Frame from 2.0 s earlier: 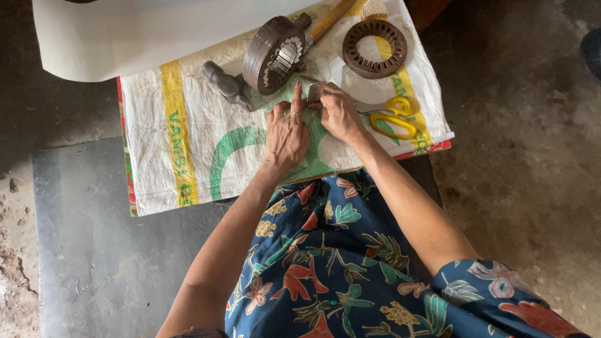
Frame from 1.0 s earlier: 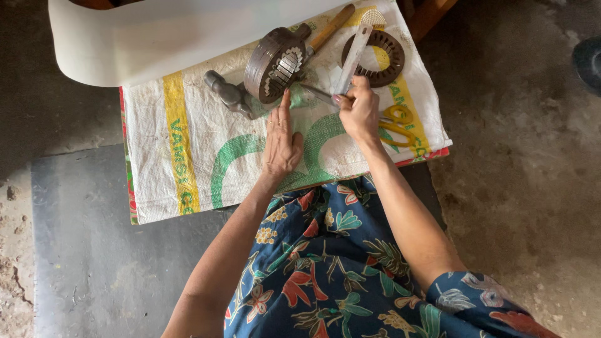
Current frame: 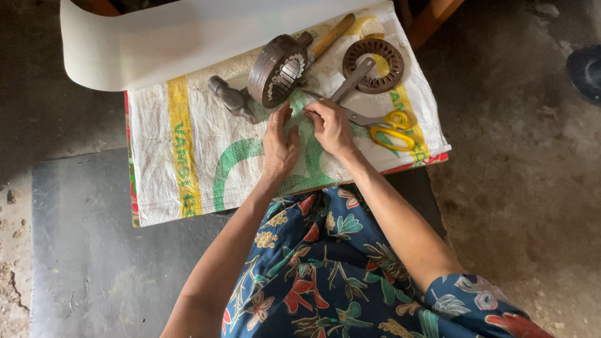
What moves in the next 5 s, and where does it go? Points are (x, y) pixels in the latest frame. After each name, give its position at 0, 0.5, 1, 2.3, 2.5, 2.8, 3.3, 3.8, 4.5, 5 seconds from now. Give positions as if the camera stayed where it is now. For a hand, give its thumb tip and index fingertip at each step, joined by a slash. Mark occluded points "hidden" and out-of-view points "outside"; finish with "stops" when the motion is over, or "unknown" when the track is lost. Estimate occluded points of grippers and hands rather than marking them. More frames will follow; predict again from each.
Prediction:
small translucent plastic insulation strip: (298, 113) (307, 112) (307, 110) (314, 113) stops
left hand: (290, 126)/(286, 101) (303, 113)/(303, 115) (301, 112)/(303, 116) (306, 114)/(305, 115) (305, 114)/(305, 117) (309, 119)/(308, 121) (308, 119)/(306, 121) (306, 117)/(306, 120) (304, 116)/(303, 118) (309, 119)/(305, 121)

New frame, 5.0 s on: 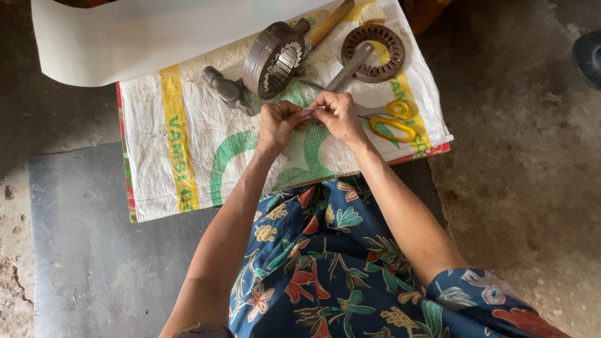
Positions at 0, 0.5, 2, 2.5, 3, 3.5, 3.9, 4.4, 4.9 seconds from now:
right hand: (311, 110)/(310, 110) (309, 110)/(308, 110) (306, 108)/(308, 108) (307, 109)/(309, 109) (307, 111)/(306, 109) (308, 107)/(308, 110) (308, 104)/(311, 109) (308, 98)/(314, 106) (313, 100)/(312, 104)

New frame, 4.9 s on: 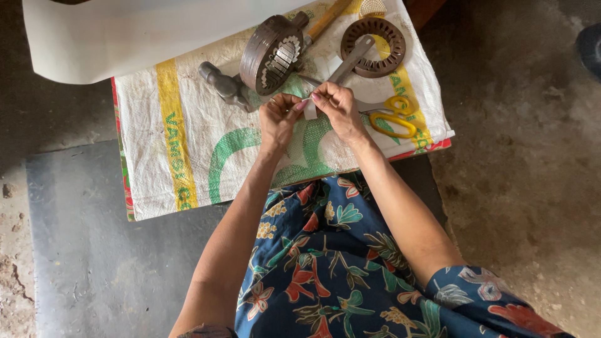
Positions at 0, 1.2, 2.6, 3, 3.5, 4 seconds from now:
left hand: (303, 103)/(302, 103) (299, 104)/(301, 99) (301, 98)/(299, 107) (297, 98)/(292, 107) (309, 104)/(306, 107) (317, 105)/(308, 105)
right hand: (314, 97)/(313, 100) (311, 105)/(310, 107) (304, 111)/(310, 114) (306, 113)/(305, 112) (316, 109)/(325, 100) (328, 79)/(338, 79)

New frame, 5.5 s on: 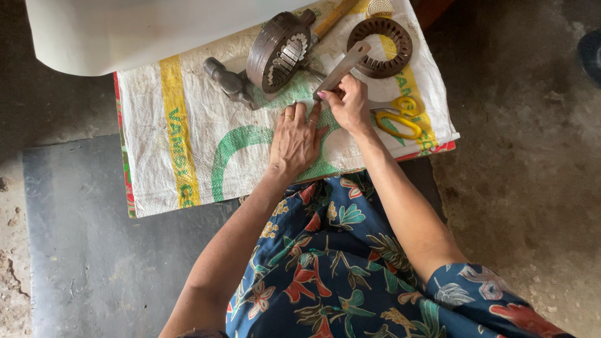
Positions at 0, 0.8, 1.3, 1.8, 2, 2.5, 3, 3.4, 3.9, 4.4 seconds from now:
steel ruler: (341, 70) (317, 63) (316, 62) (316, 62) (316, 61) (322, 60) (327, 59) (320, 60) (312, 60) (314, 59)
right hand: (321, 89)/(328, 81) (312, 92)/(321, 87) (312, 91)/(317, 84) (312, 89)/(318, 87) (311, 89)/(320, 87) (312, 89)/(323, 89) (313, 87)/(322, 80) (311, 93)/(316, 83) (309, 93)/(314, 87) (310, 90)/(317, 89)

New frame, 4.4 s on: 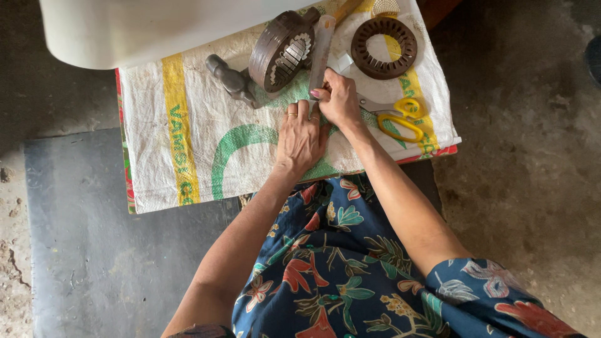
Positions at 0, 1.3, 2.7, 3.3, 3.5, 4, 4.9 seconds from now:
steel ruler: (320, 57) (328, 75) (319, 109) (315, 110) (315, 112) (319, 108) (356, 71)
left hand: (328, 127)/(314, 108) (307, 125)/(295, 76) (304, 120)/(294, 77) (304, 119)/(296, 77) (305, 118)/(296, 78) (304, 122)/(302, 79) (310, 107)/(306, 89)
right hand: (316, 89)/(323, 88) (320, 95)/(322, 96) (327, 104)/(320, 103) (321, 103)/(321, 104) (322, 104)/(321, 106) (322, 102)/(321, 108) (336, 86)/(339, 86)

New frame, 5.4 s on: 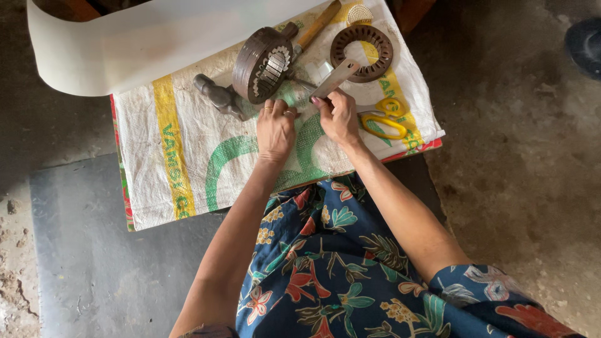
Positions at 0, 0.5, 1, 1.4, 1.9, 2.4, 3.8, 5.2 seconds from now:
steel ruler: (334, 80) (318, 72) (307, 75) (306, 72) (308, 68) (310, 66) (310, 96) (335, 83)
left hand: (294, 113)/(296, 114) (304, 128)/(298, 115) (297, 132)/(301, 116) (302, 130)/(303, 116) (301, 130)/(302, 116) (301, 131)/(300, 122) (291, 136)/(279, 87) (282, 133)/(275, 86)
right hand: (315, 98)/(316, 99) (306, 101)/(321, 105) (304, 104)/(310, 102) (305, 104)/(314, 104) (310, 102)/(317, 103) (306, 96)/(315, 100) (313, 110)/(306, 106) (325, 102)/(323, 103)

